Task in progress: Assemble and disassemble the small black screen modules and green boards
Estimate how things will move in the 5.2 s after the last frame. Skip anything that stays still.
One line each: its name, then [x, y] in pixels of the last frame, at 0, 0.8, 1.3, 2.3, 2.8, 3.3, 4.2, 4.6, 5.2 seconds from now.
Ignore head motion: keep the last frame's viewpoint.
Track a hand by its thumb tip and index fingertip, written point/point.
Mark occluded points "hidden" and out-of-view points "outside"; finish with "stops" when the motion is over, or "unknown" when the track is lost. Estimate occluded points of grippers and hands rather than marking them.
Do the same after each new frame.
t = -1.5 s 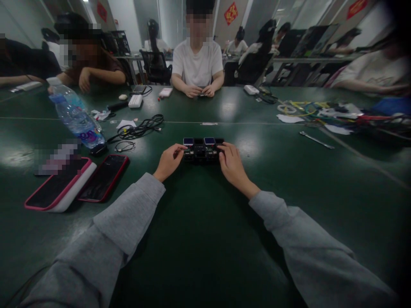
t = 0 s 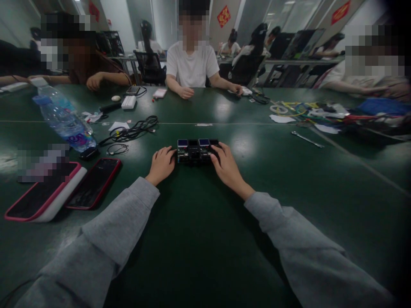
green circuit board with small display: [205, 151] [205, 151] [205, 151] [205, 151] [205, 151] [205, 151] [213, 152] stops
right hand: [212, 155]/[211, 146] [229, 150]/[222, 143] [217, 152]/[226, 145] [221, 158]/[225, 147] unknown

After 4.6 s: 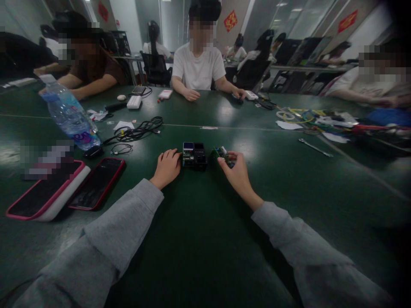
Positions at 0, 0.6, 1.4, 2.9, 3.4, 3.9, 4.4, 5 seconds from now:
black screen module: hidden hidden hidden hidden hidden [321, 207] [180, 210] [180, 210]
green circuit board with small display: [224, 157] [221, 157] [248, 185] hidden hidden [317, 202] [178, 210] [178, 210]
right hand: [221, 159]/[228, 154] [230, 157]/[229, 154] [248, 190]/[251, 173] unknown

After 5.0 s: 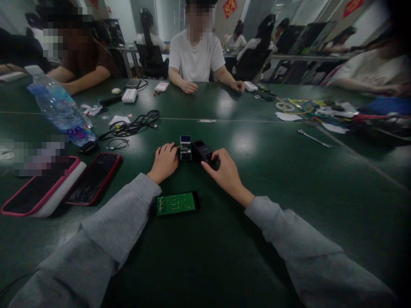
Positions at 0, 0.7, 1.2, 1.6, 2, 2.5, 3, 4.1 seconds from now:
green circuit board with small display: [186, 148] [186, 148] [186, 148] [186, 148] [186, 148] [199, 152] [197, 157] [198, 161]
left hand: [177, 155]/[179, 148] [176, 155]/[179, 148] [176, 155]/[179, 148] [177, 155]/[179, 148] [176, 155]/[181, 149] [179, 158]/[191, 152] [184, 159]/[190, 145] [187, 153]/[189, 147]
right hand: [205, 162]/[213, 159] [212, 156]/[213, 151] [210, 157]/[216, 146] unknown

